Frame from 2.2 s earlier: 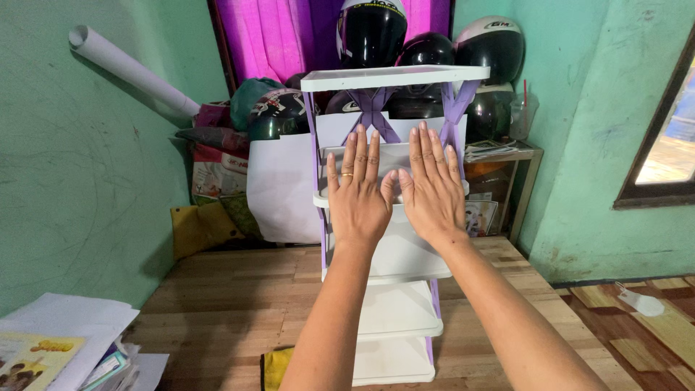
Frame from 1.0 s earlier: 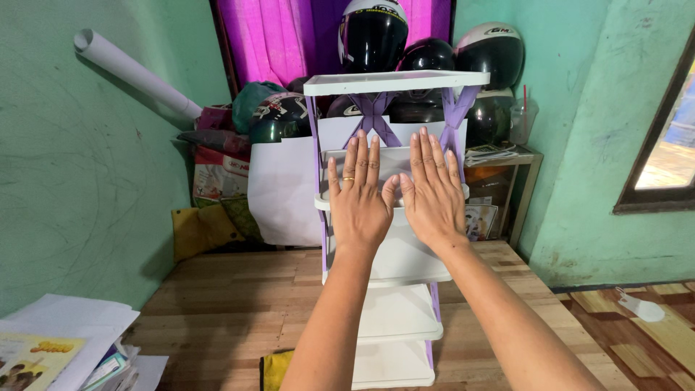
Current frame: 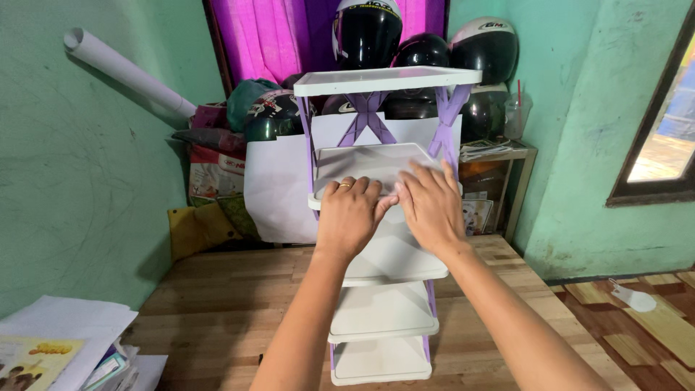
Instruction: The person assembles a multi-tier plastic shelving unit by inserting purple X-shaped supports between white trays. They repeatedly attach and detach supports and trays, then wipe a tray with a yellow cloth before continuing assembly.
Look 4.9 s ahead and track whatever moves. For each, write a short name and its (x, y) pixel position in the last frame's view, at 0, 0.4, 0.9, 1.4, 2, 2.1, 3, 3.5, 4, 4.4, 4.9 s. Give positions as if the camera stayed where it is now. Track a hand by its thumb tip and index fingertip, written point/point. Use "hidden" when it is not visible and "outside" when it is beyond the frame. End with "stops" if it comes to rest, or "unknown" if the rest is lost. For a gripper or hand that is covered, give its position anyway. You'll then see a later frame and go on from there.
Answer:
white and purple plastic shelving unit: (384, 232) (384, 236) (375, 235) (376, 226) (367, 227) (367, 228) (400, 234) (396, 236) (380, 238) (386, 236) (390, 234)
left hand: (394, 200)/(374, 187) (389, 213)/(375, 190) (369, 211)/(368, 190) (350, 213)/(330, 182) (429, 286)/(412, 267) (426, 287)/(413, 269) (354, 284)/(358, 264) (347, 283)/(346, 263) (343, 198)/(314, 165) (358, 190)/(346, 174) (361, 185)/(349, 175)
right hand: (400, 188)/(400, 175) (413, 220)/(410, 192) (431, 207)/(424, 191) (429, 222)/(434, 193) (433, 232)/(423, 224) (432, 231)/(423, 224) (412, 261)/(406, 258) (404, 265)/(399, 263) (421, 210)/(430, 181) (391, 195)/(402, 171) (393, 191)/(402, 171)

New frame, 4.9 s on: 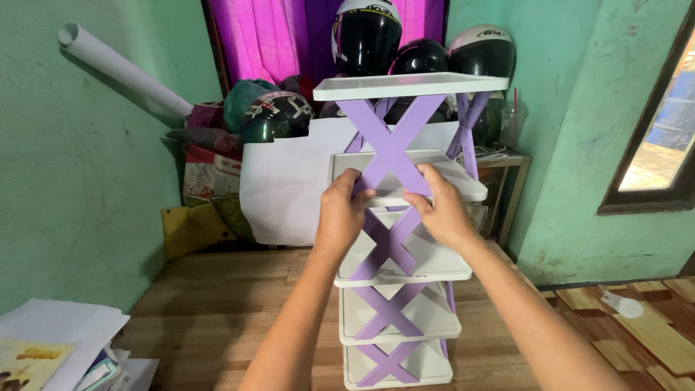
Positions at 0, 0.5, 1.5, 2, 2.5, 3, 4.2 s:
left hand: (373, 189)/(361, 179) (373, 173)/(366, 169) (349, 101)/(372, 114) (352, 99)/(371, 120) (352, 96)/(367, 122) (353, 96)/(367, 124) (398, 111)/(392, 109)
right hand: (403, 195)/(412, 175) (410, 177)/(414, 168) (431, 95)/(414, 113) (433, 95)/(413, 117) (433, 95)/(410, 114) (434, 92)/(415, 114) (446, 110)/(403, 121)

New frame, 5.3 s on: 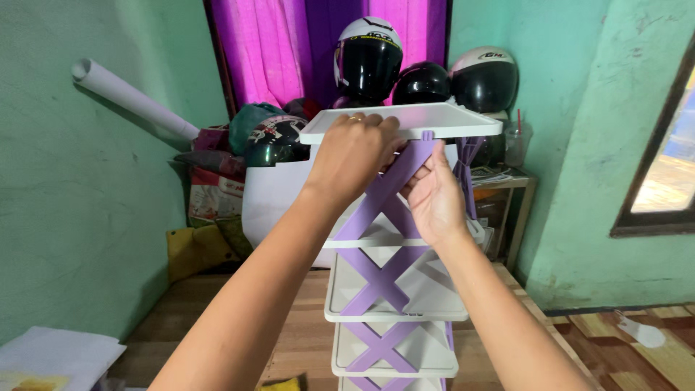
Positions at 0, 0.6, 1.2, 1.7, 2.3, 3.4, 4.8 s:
left hand: (398, 144)/(384, 140) (438, 248)/(443, 215) (401, 259)/(424, 235) (354, 255)/(386, 233) (426, 253)/(423, 231) (366, 229)/(360, 209) (365, 138)/(375, 147)
right hand: (444, 143)/(403, 143) (478, 185)/(479, 171) (463, 204)/(456, 202) (454, 224)/(444, 218) (463, 207)/(462, 195) (428, 203)/(430, 210) (457, 129)/(428, 152)

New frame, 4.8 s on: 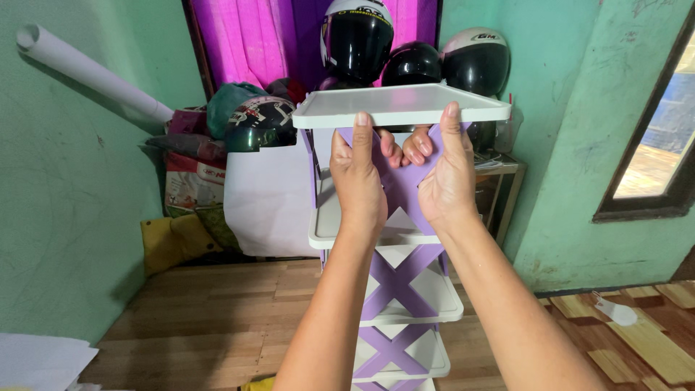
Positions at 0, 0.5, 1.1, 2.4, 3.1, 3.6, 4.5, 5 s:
left hand: (360, 115)/(371, 126) (359, 113)/(371, 128) (348, 119)/(361, 110) (339, 106)/(352, 112) (412, 121)/(409, 78) (404, 114)/(412, 88) (387, 143)/(390, 115) (411, 219)/(389, 185)
right hand: (461, 105)/(428, 131) (460, 103)/(431, 134) (448, 115)/(425, 131) (469, 102)/(435, 120) (478, 120)/(437, 109) (470, 122)/(425, 120) (468, 124)/(424, 122) (463, 176)/(455, 165)

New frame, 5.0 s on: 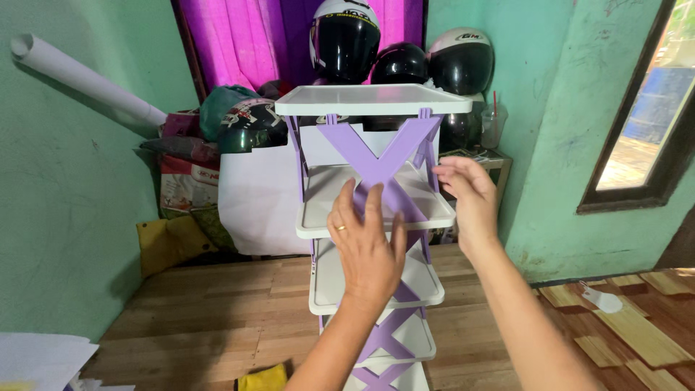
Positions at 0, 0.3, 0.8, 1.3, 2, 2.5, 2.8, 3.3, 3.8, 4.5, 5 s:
white and purple plastic shelving unit: (376, 252) (381, 252) (383, 250) (374, 243) (364, 250) (360, 250) (364, 249) (373, 251) (369, 253) (373, 252) (368, 248)
left hand: (399, 217)/(376, 185) (420, 218)/(390, 192) (430, 206)/(390, 194) (409, 205)/(366, 181) (312, 206)/(285, 173) (385, 209)/(366, 178) (389, 216)/(378, 190) (365, 213)/(364, 206) (370, 214)/(367, 204) (368, 214)/(366, 204) (364, 194)/(355, 181)
right hand: (450, 174)/(443, 163) (450, 197)/(447, 184) (449, 196)/(441, 172) (444, 202)/(445, 169) (394, 237)/(415, 199) (442, 185)/(442, 168) (435, 196)/(434, 185) (422, 210)/(426, 205) (427, 203)/(424, 199) (423, 206)/(425, 206) (423, 190)/(420, 185)

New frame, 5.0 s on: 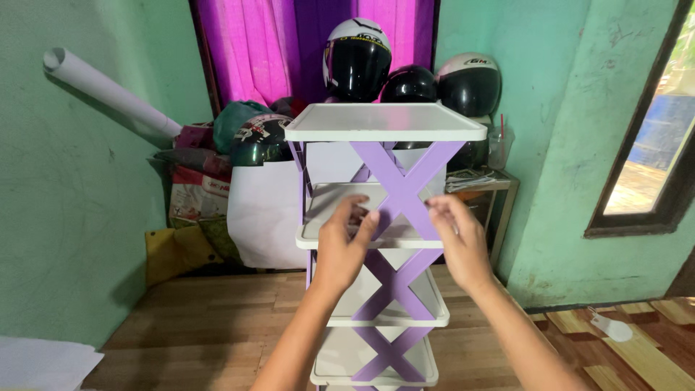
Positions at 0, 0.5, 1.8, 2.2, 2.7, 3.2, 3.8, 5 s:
white and purple plastic shelving unit: (377, 267) (376, 262) (379, 266) (382, 267) (390, 264) (392, 265) (390, 270) (377, 284)
white plastic tray: (381, 121) (381, 120) (389, 129) (395, 126) (403, 125) (399, 119) (377, 94) (190, 241)
left hand: (375, 213)/(367, 199) (358, 131)/(377, 141) (364, 119)/(379, 142) (372, 139)/(345, 132) (396, 130)/(411, 104) (395, 121)/(397, 119) (355, 111)/(357, 104) (185, 279)/(187, 266)
right hand: (434, 211)/(431, 205) (460, 128)/(431, 142) (470, 129)/(441, 146) (472, 128)/(443, 144) (471, 125)/(449, 143) (454, 136)/(439, 141) (376, 218)/(435, 184) (411, 231)/(467, 195)

